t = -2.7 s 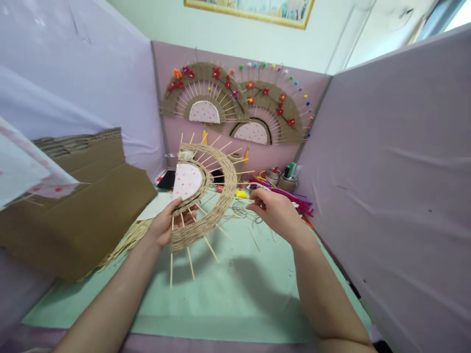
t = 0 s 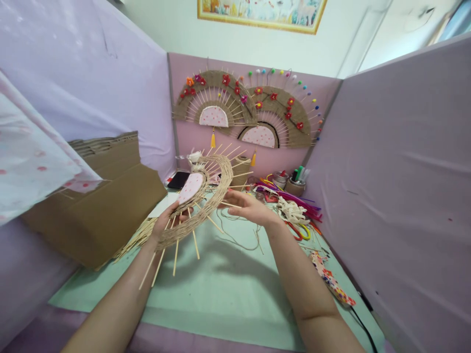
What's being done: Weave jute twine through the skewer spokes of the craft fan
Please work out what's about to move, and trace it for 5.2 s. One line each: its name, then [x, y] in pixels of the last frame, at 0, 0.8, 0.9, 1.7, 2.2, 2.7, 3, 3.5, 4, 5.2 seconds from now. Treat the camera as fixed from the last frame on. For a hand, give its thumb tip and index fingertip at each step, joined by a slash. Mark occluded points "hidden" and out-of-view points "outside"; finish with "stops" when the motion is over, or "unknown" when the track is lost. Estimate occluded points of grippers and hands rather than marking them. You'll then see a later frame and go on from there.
woven craft fan with skewer spokes: [199, 198] [203, 199] [205, 199] [207, 201] [210, 201] [210, 210] [205, 219] [207, 223] [209, 226] [217, 237]
loose jute twine strand: [237, 224] [252, 213] [254, 212] [257, 212] [254, 213] [253, 215] [252, 216] [257, 212] [260, 211] [261, 209]
left hand: [181, 204]/[191, 204] [184, 204]/[192, 206] [184, 205]/[192, 208] [184, 206]/[195, 211] [186, 207]/[199, 212] [187, 209]/[193, 200] [188, 211]/[196, 209] [190, 214]/[198, 213] [194, 217]/[202, 215] [200, 223]/[209, 225]
right hand: [228, 209]/[221, 201] [249, 192]/[250, 194] [251, 192]/[254, 195] [261, 189]/[259, 190] [248, 192]/[247, 189] [243, 192]/[241, 189] [242, 197]/[242, 198] [257, 189]/[258, 190] [263, 187]/[264, 186] [253, 196]/[255, 193]

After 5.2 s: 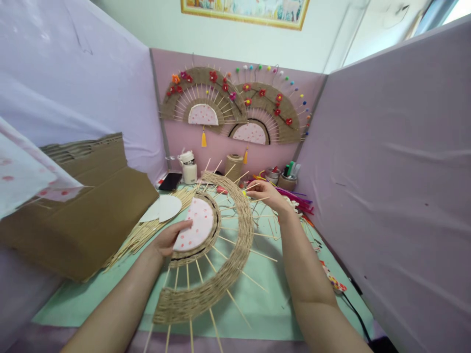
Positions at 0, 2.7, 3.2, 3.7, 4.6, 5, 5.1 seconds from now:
woven craft fan with skewer spokes: [212, 237] [213, 249] [214, 248] [215, 248] [217, 246] [221, 249] [221, 250]
loose jute twine strand: [254, 206] [251, 201] [252, 200] [253, 197] [246, 181] [249, 182] [250, 182]
right hand: [246, 194]/[248, 191] [240, 189]/[244, 192] [245, 188]/[245, 189] [245, 182]/[246, 185] [248, 172]/[251, 168] [253, 172]/[254, 168] [254, 173]/[253, 168]

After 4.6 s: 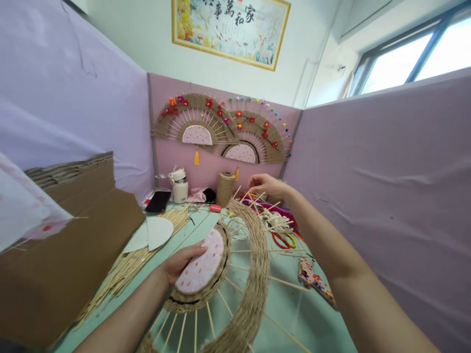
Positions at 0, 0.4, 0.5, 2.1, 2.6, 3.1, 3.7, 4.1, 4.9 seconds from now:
woven craft fan with skewer spokes: [221, 273] [225, 277] [226, 278] [228, 278] [221, 265] [219, 265] [220, 276] [220, 269] [209, 279]
loose jute twine strand: [246, 201] [249, 201] [250, 201] [245, 201] [236, 221] [234, 216] [230, 212] [232, 207] [247, 213]
left hand: [209, 249]/[216, 243] [212, 254]/[219, 247] [212, 255]/[219, 247] [212, 256]/[220, 248] [205, 244]/[210, 237] [207, 248]/[211, 239] [219, 206]/[218, 211] [225, 203]/[226, 205] [220, 197]/[220, 203]
right hand: [248, 192]/[250, 188] [253, 192]/[252, 188] [253, 193]/[252, 188] [249, 189]/[249, 195] [245, 190]/[229, 209] unknown

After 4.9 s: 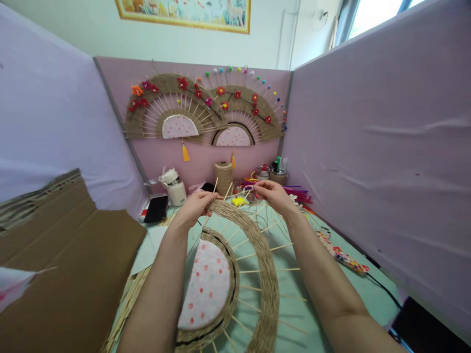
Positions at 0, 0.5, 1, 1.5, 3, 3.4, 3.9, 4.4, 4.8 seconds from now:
woven craft fan with skewer spokes: [230, 284] [228, 285] [228, 287] [228, 290] [217, 284] [212, 275] [214, 282] [219, 293] [220, 286]
loose jute twine strand: [254, 203] [259, 213] [260, 220] [262, 222] [253, 226] [249, 222] stops
left hand: [221, 193]/[223, 199] [220, 192]/[222, 198] [225, 195]/[226, 200] [225, 198]/[224, 201] [204, 195]/[209, 196] [188, 192]/[193, 191] [195, 208]/[198, 208] [192, 234]/[197, 234] [202, 253]/[203, 240]
right hand: [253, 188]/[253, 188] [259, 190]/[255, 201] [266, 195]/[254, 213] [269, 203]/[256, 215] [253, 239]/[254, 236] [251, 222]/[247, 221] [244, 233]/[242, 233] [244, 234]/[243, 237] [248, 233]/[246, 235]

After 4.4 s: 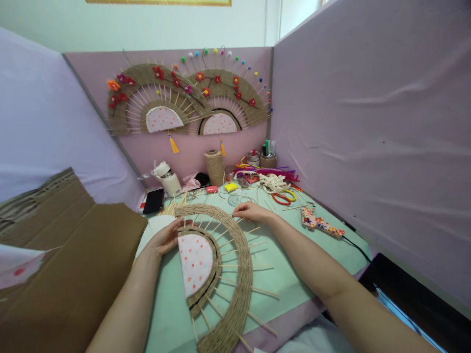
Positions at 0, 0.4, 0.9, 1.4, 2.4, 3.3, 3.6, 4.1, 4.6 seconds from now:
woven craft fan with skewer spokes: [213, 265] [214, 259] [205, 253] [199, 247] [197, 234] [195, 227] [191, 225] stops
left hand: [186, 219]/[191, 219] [196, 233]/[196, 223] [185, 228]/[184, 218] [178, 225]/[178, 222] [174, 221]/[173, 219] [171, 220]/[172, 217] [166, 220]/[169, 215] [165, 219]/[166, 217] [164, 220]/[164, 216]
right hand: [233, 215]/[233, 217] [235, 213]/[235, 215] [238, 201]/[239, 203] [235, 201]/[234, 205] [237, 200]/[238, 203] [234, 218]/[232, 217] [235, 218]/[232, 217] [245, 208]/[240, 210] [236, 203]/[235, 207]

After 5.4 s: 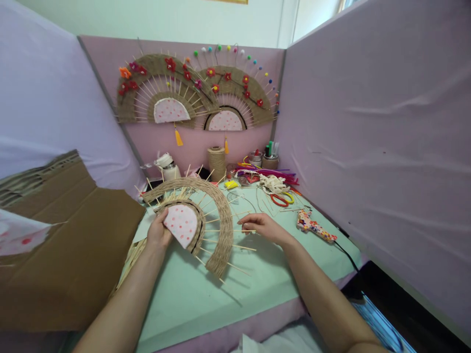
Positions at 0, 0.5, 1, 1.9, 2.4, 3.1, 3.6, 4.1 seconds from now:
woven craft fan with skewer spokes: [193, 216] [194, 217] [194, 217] [200, 218] [197, 207] [198, 206] [195, 205] [188, 201]
floral hot glue gun: [313, 226] [313, 226] [313, 223] [308, 215] stops
red and yellow scissors: [281, 199] [281, 199] [281, 199] [281, 199] [272, 194] [263, 190] [259, 190] [259, 190]
left hand: [169, 210]/[173, 204] [174, 211]/[178, 203] [175, 211]/[178, 202] [178, 212]/[182, 204] [181, 215]/[183, 202] [182, 214]/[185, 203] [182, 213]/[183, 201] [172, 210]/[174, 198]
right hand: [243, 225]/[238, 224] [243, 248]/[233, 235] [315, 231]/[316, 228] [238, 204]/[228, 207] [258, 204]/[254, 196] [253, 186]/[257, 183] [245, 198]/[238, 200] [250, 215]/[248, 220]

